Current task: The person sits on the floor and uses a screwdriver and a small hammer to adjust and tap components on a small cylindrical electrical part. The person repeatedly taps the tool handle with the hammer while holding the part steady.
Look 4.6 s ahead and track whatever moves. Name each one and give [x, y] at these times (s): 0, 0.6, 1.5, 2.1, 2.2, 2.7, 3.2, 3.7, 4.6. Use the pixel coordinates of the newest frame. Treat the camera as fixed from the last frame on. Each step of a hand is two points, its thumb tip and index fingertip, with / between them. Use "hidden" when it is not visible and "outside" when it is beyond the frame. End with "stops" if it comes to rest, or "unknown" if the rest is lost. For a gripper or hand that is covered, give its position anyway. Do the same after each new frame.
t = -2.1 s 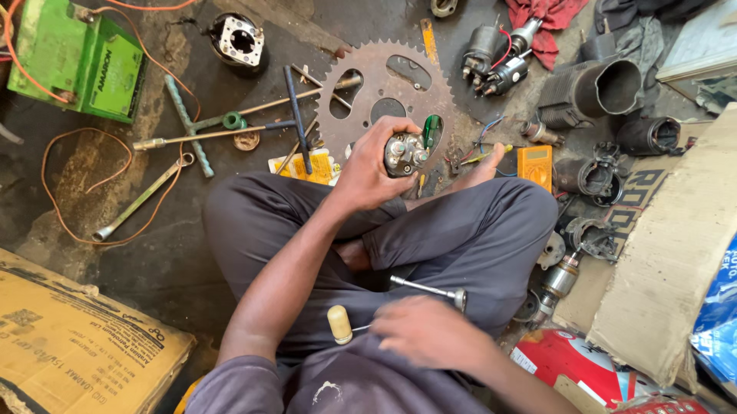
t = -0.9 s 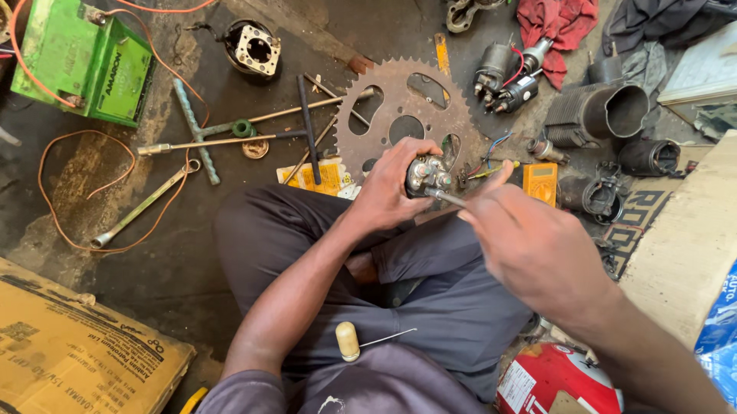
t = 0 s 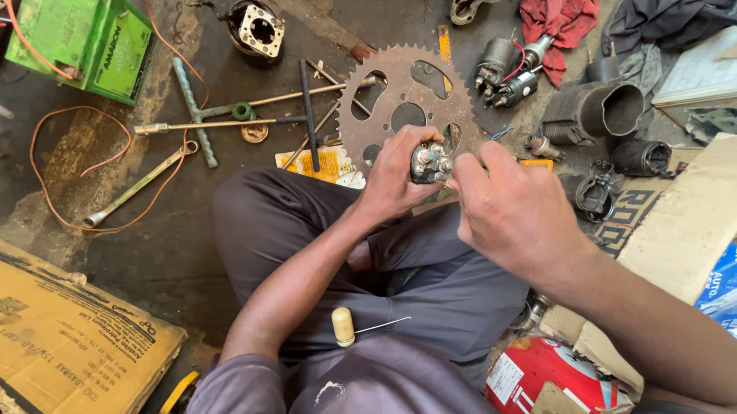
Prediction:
ratchet wrench with extension bar: [474, 193] [472, 185] [495, 199] [502, 199] [500, 201] [520, 162] [498, 196] [511, 189] [531, 199]
right hand: [457, 187]/[471, 183] [458, 193]/[477, 195] [478, 212]/[471, 187] [485, 231]/[479, 183] [485, 230]/[480, 182] [518, 208]/[485, 172] [494, 223]/[482, 173] [496, 220]/[497, 165] [530, 213]/[534, 200]

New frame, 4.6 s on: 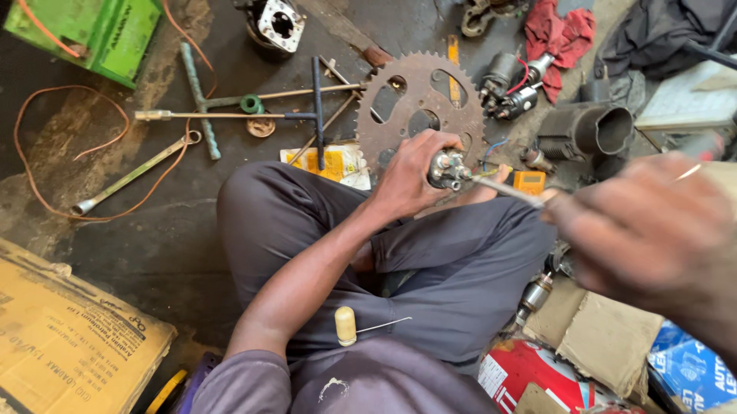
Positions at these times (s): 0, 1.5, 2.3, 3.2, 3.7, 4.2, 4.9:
ratchet wrench with extension bar: [553, 205] [528, 234] [472, 213] [468, 220] [465, 223] [472, 225] [511, 202]
small steel socket: [455, 185] [489, 204] [455, 186] stops
left hand: [456, 184]/[455, 145] [452, 187]/[451, 143] [451, 187]/[451, 144] [437, 197]/[458, 167] [428, 196]/[459, 167] [436, 194]/[457, 163] [438, 196]/[457, 165]
right hand: [548, 219]/[554, 207] [494, 209]/[505, 198] [447, 189]/[462, 187] [445, 188]/[463, 184] [451, 192]/[459, 185] [450, 197]/[458, 186] [483, 197]/[497, 190]

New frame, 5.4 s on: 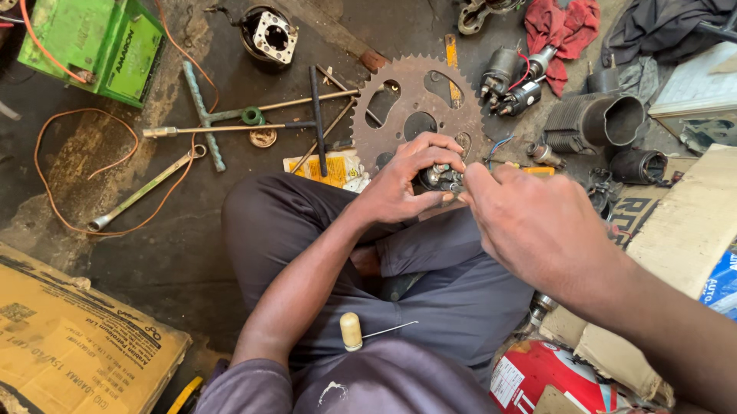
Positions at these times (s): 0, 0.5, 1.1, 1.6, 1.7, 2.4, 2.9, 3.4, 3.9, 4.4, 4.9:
ratchet wrench with extension bar: [489, 198] [541, 157] [493, 205] [502, 195] [492, 199] [510, 193] [498, 193] [495, 193] [550, 164] [553, 218] [494, 206]
right hand: [471, 200]/[489, 191] [501, 211]/[484, 195] [486, 229]/[481, 177] [492, 227]/[489, 178] [506, 243]/[486, 179] [496, 215]/[487, 162] [508, 214]/[492, 178] [508, 211]/[489, 168] [537, 196]/[527, 188] [516, 214]/[524, 199] [487, 217]/[491, 201]

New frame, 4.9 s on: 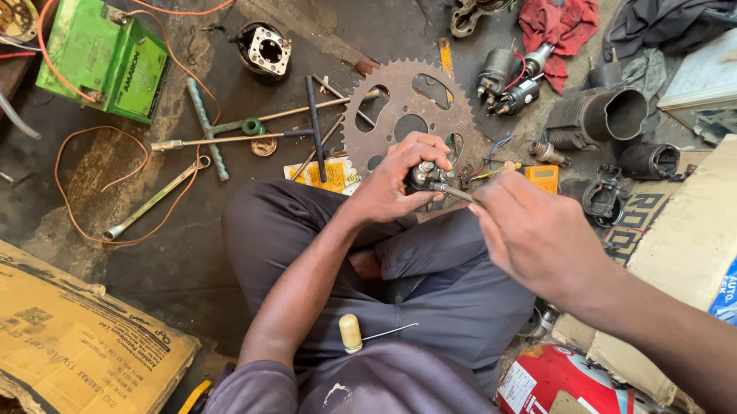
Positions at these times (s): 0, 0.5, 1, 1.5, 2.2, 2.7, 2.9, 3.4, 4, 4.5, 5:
ratchet wrench with extension bar: [484, 204] [457, 197] [519, 172] [481, 202] [492, 205] [492, 199] [493, 157] [504, 197] [488, 195] [553, 208] [512, 241]
small steel socket: [441, 187] [434, 189] [435, 191] [435, 192] [438, 190] [438, 189] [438, 189] [440, 189] [443, 189] [454, 191] [457, 203]
left hand: [439, 199]/[444, 166] [436, 199]/[444, 165] [440, 198]/[443, 163] [440, 198]/[443, 166] [441, 199]/[444, 167] [435, 197]/[441, 166] [433, 189]/[443, 165] [434, 197]/[440, 168] [438, 204]/[437, 165] [438, 204]/[438, 166] [442, 214]/[451, 195]
right hand: [478, 215]/[480, 198] [463, 200]/[466, 184] [461, 206]/[456, 194] [470, 220]/[473, 166] [502, 222]/[488, 186] [500, 222]/[483, 174] [487, 213]/[433, 173] [480, 209]/[442, 173] [522, 219]/[500, 191] [525, 203]/[524, 189] [507, 229]/[495, 225]

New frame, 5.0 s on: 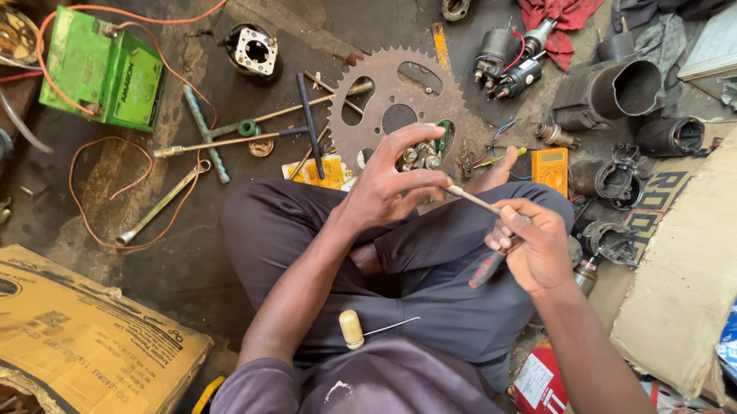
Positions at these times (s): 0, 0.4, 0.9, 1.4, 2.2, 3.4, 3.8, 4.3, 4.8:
ratchet wrench with extension bar: [509, 225] [504, 239] [484, 254] [495, 286] [458, 315] stops
screwdriver with pale yellow handle: [351, 329] [351, 329] [351, 329] [351, 329] [351, 329] [545, 210] [533, 194] [539, 200] [515, 191]
small steel socket: [455, 190] [452, 197] [447, 202] [432, 287] [416, 317] stops
left hand: [438, 201]/[443, 181] [441, 198]/[440, 183] [436, 202]/[438, 188] [428, 203]/[435, 193] [437, 275]/[440, 231] [429, 189]/[423, 124] [431, 202]/[422, 140] [397, 178]/[378, 171] [431, 201]/[409, 141]
right hand: [511, 213]/[500, 210] [505, 225]/[491, 223] [485, 238]/[474, 235] [474, 289]/[470, 288] [441, 243]/[417, 256] [579, 223]/[538, 211] [564, 201]/[526, 202] [571, 207]/[530, 207] [536, 202]/[499, 194]

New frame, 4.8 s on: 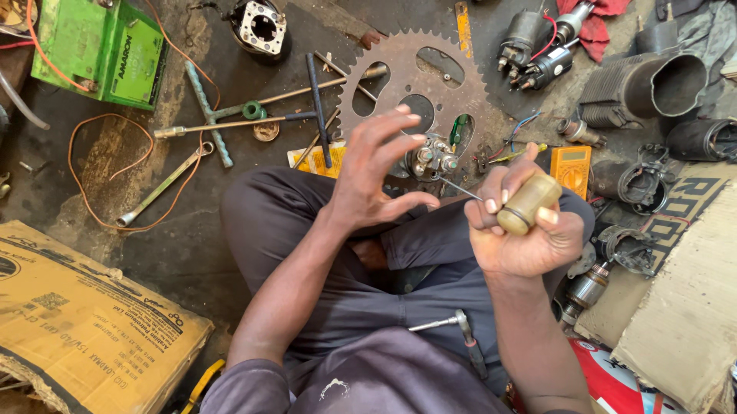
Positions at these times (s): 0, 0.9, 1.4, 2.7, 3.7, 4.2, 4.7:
screwdriver with pale yellow handle: [527, 205] [527, 166] [496, 161] [348, 342] [348, 335] stops
small metal screw: hidden hidden hidden [392, 240] [417, 240] [424, 234] [497, 72]
left hand: [436, 205]/[416, 141] [433, 192]/[427, 143] [434, 196]/[432, 151] [387, 246]/[388, 233] [410, 244]/[414, 231] [417, 251]/[425, 233] [422, 274]/[425, 251]
right hand: [550, 214]/[511, 201] [551, 161]/[522, 169] [525, 146]/[493, 163] [377, 347]/[361, 338] [430, 242]/[425, 236] [425, 243]/[425, 227] [495, 75]/[494, 65]

